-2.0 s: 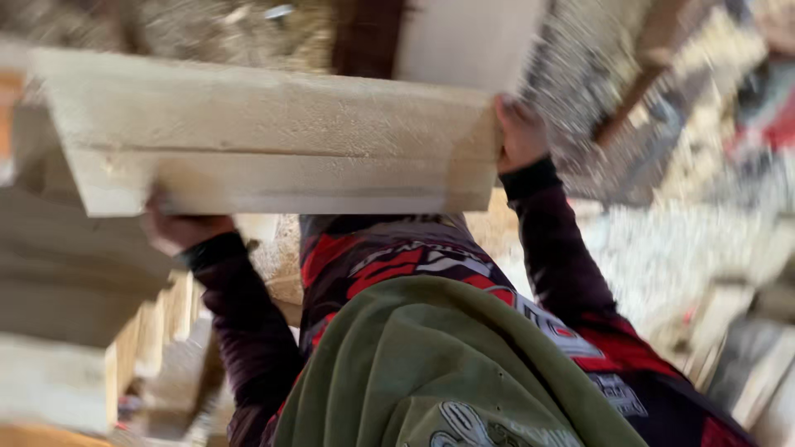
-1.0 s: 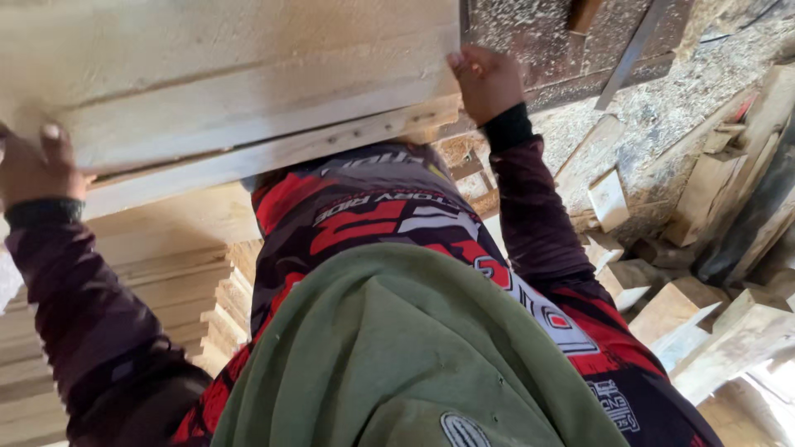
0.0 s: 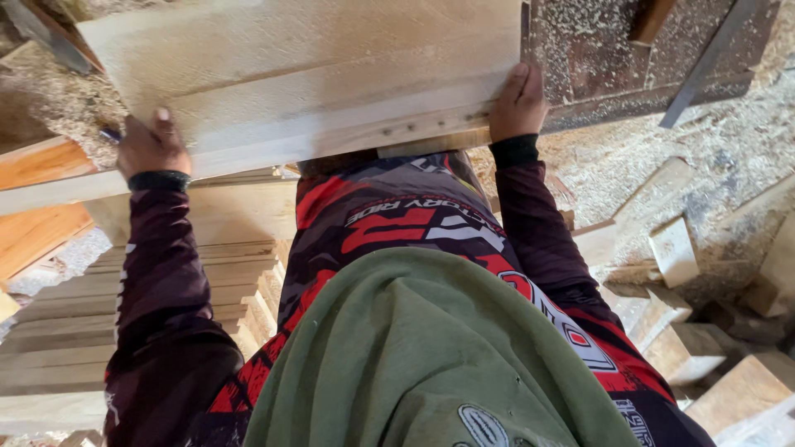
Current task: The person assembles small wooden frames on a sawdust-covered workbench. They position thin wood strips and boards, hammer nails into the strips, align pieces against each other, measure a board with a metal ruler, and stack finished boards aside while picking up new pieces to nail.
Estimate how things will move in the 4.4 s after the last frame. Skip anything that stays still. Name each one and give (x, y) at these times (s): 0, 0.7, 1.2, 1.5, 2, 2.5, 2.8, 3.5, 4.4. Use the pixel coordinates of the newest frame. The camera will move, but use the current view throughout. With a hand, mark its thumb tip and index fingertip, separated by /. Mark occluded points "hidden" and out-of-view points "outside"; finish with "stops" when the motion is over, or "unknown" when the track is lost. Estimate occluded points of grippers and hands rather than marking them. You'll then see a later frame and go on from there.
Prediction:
wide pale wooden board: (317, 68) (323, 71) (289, 5) outside outside outside outside outside outside
wooden sliding jig with long fence strip: (354, 137) (362, 135) (347, 80) (343, 63) (328, 53) (339, 44) (336, 50) (344, 37) outside
left hand: (163, 107)/(148, 132) (151, 114)/(136, 135) (95, 43)/(87, 65) (83, 21)/(80, 54) (69, 2)/(69, 31) outside/(63, 31) (80, 4)/(72, 30) (185, 62)/(79, 9) (153, 66)/outside
right hand: (523, 67)/(515, 75) (454, 95)/(469, 65) (394, 30)/outside (392, 13)/outside outside outside outside outside outside

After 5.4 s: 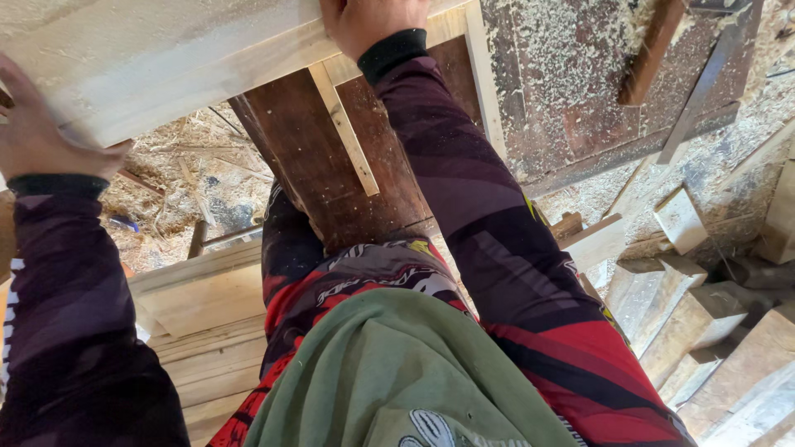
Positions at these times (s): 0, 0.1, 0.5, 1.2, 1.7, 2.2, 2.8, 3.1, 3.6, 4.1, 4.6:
wide pale wooden board: (174, 37) (168, 35) outside outside outside outside (328, 154) (346, 139) (342, 107) (353, 104) (434, 133)
metal try square: (703, 81) (703, 81) (703, 81) (703, 81) (703, 81) (703, 81) (703, 81) (703, 81) (678, 107) (711, 67) (591, 47)
wooden sliding jig with long fence strip: (292, 58) (287, 51) (277, 23) outside outside (316, 53) outside (386, 199) stops

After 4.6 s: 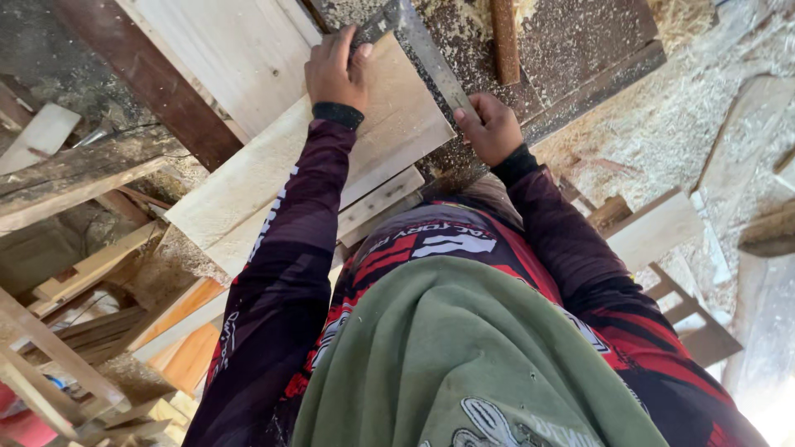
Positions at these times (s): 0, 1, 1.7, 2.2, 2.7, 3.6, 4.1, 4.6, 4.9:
metal try square: (425, 52) (439, 92) (434, 87) (430, 81) (428, 79) (420, 99) (415, 98) (420, 107) (422, 102)
left hand: (367, 41)/(352, 18) (354, 52)/(350, 47) (353, 55)/(350, 42) (354, 57)/(350, 34) (356, 57)/(350, 34) (344, 72)/(337, 45) (341, 76)/(335, 51) unknown
right hand: (458, 111)/(461, 115) (451, 126)/(463, 124) (452, 134)/(468, 126) (454, 134)/(469, 130) (454, 132)/(470, 132) (449, 146)/(449, 126) (446, 148)/(446, 126) (452, 141)/(451, 124) (473, 115)/(461, 107)

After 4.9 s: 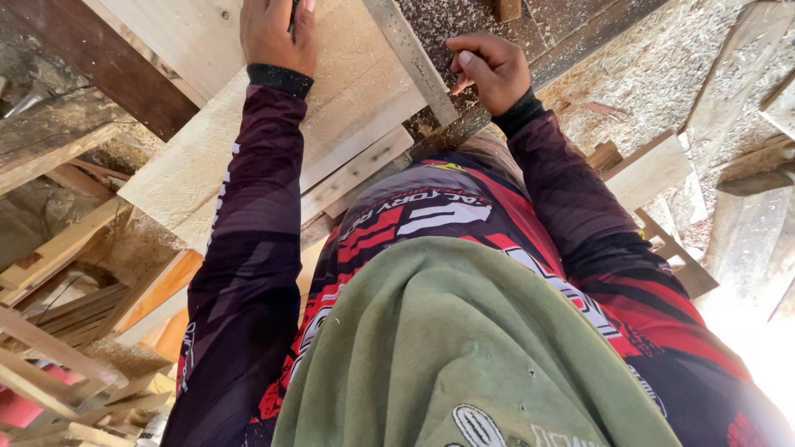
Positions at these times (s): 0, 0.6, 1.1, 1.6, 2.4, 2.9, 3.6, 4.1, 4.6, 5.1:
metal try square: (405, 43) (400, 28) (399, 28) (400, 29) (399, 29) (401, 29) (401, 32) (400, 32) (387, 18) (388, 6)
right hand: (465, 56)/(450, 48) (466, 49)/(452, 43) (467, 48)/(454, 44) (467, 47)/(453, 44) (467, 47)/(454, 44) (467, 47)/(455, 45) (467, 48)/(455, 46) (466, 48)/(454, 46) (658, 23)/outside (620, 3)/outside

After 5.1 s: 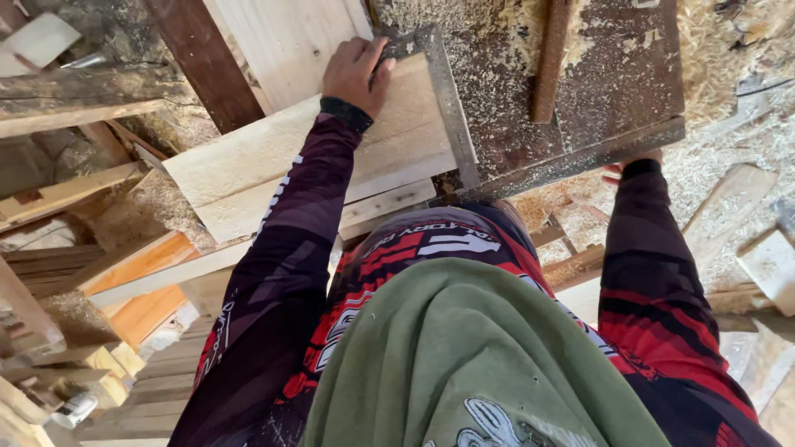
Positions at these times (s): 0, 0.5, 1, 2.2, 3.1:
metal try square: (446, 89) (451, 87) (454, 92) (448, 82) (447, 67)
left hand: (386, 63)/(383, 39) (395, 58)/(391, 32) (400, 55)/(394, 33) (396, 49)/(389, 22) (394, 39)/(385, 13)
right hand: (627, 138)/(628, 127) (547, 148)/(549, 137) (477, 143)/(485, 140) (467, 138)/(480, 123) (463, 129)/(474, 151)

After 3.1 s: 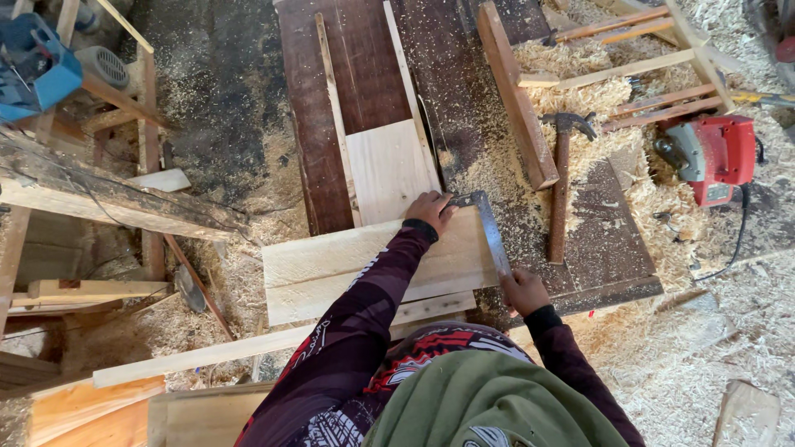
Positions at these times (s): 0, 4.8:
metal try square: (489, 227) (585, 273)
left hand: (457, 206)/(453, 193) (302, 259)/(270, 260)
right hand: (499, 270)/(505, 290) (499, 239)/(522, 238)

